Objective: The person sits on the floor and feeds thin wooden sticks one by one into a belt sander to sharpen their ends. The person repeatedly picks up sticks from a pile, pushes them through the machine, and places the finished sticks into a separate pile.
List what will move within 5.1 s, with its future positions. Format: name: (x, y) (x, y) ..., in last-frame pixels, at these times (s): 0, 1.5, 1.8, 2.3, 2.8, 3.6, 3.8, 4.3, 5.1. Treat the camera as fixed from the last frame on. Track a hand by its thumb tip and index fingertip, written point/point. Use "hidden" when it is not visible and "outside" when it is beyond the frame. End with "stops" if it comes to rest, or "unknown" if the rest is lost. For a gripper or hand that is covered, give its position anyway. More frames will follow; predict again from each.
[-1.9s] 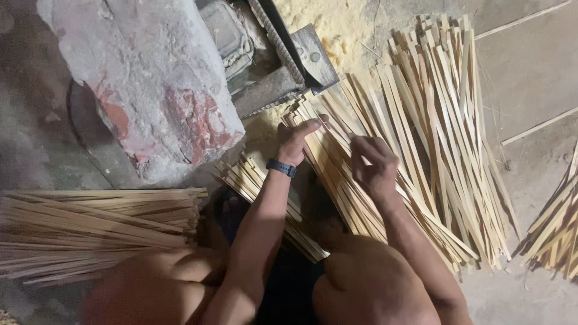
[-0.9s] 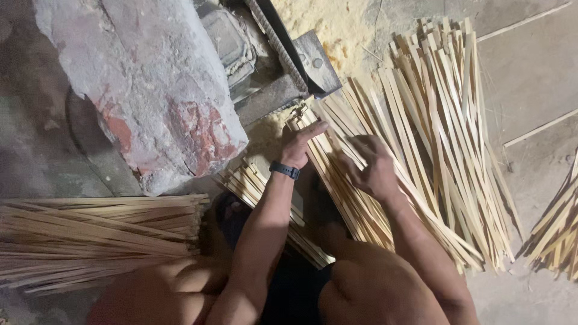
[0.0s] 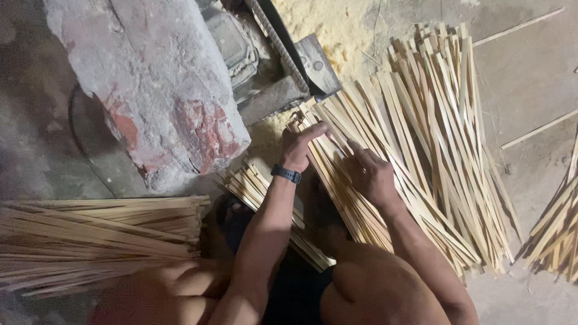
bundle of thin wooden sticks: (341, 182) (339, 183) (342, 184) (339, 184) (340, 185) (336, 198) (336, 195) (334, 186) (338, 188)
thin wooden stick: (368, 173) (363, 161) hidden hidden hidden hidden hidden hidden hidden
thin wooden stick: hidden hidden hidden hidden hidden hidden (379, 178) (357, 162) hidden
left hand: (323, 130)/(327, 131) (312, 130)/(320, 128) (318, 131)/(323, 127) (319, 131)/(325, 128) (320, 134)/(322, 127) (297, 148)/(298, 138) (300, 147)/(302, 138) (309, 129)/(319, 126) (308, 133)/(317, 129)
right hand: (348, 158)/(349, 141) (335, 122)/(332, 110) (346, 133)/(342, 119) (336, 140)/(337, 127) (344, 156)/(346, 152) (375, 158)/(372, 151) (360, 147)/(356, 143) (320, 121)/(323, 110) (344, 134)/(340, 134)

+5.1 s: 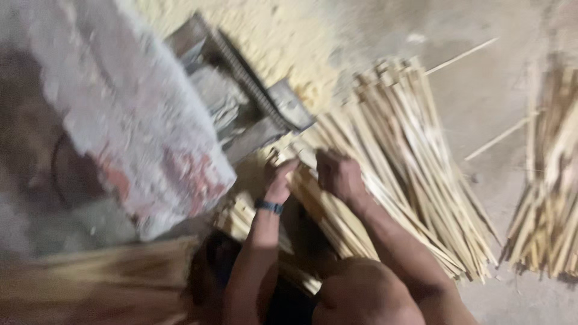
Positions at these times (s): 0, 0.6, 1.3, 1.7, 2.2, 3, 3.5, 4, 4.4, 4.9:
bundle of thin wooden sticks: (325, 212) (322, 207) (321, 204) (326, 203) (320, 205) (324, 203) (317, 204) (331, 205) stops
left hand: (291, 163)/(299, 158) (290, 153)/(299, 147) (287, 152)/(295, 147) (301, 156)/(303, 150) (293, 159)/(296, 155) (301, 154)/(303, 151) (289, 154)/(293, 150) (304, 157)/(309, 152) (295, 160)/(299, 150) (303, 159)/(300, 151)
right hand: (322, 162)/(319, 162) (312, 156)/(305, 147) (311, 149)/(308, 137) (337, 177)/(339, 163) (338, 175)/(335, 165) (333, 187)/(335, 174) (310, 155)/(310, 140) (336, 185)/(334, 177) (329, 164)/(325, 158) (332, 169)/(330, 161)

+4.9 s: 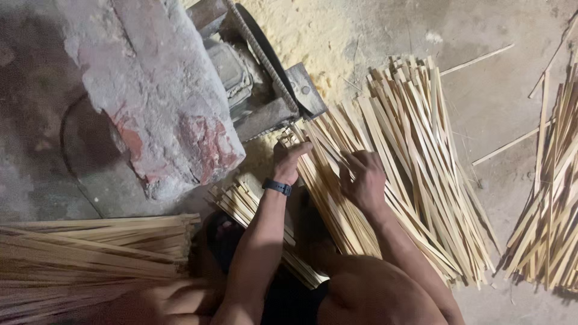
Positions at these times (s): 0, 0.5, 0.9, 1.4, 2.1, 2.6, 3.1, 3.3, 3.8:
thin wooden stick: hidden (367, 184) (355, 177) hidden hidden hidden hidden hidden hidden
left hand: (309, 148)/(307, 141) (306, 146)/(307, 142) (308, 145)/(302, 152) (309, 147)/(312, 141) (311, 151)/(315, 148) (306, 153)/(313, 147) (298, 154)/(297, 145) (305, 152)/(310, 147) (293, 156)/(299, 148)
right hand: (339, 159)/(338, 151) (343, 163)/(341, 156) (321, 141)/(320, 129) (334, 161)/(331, 154) (340, 159)/(337, 150) (339, 154)/(335, 144) (321, 133)/(314, 128) (341, 162)/(340, 152) (357, 178)/(353, 165)

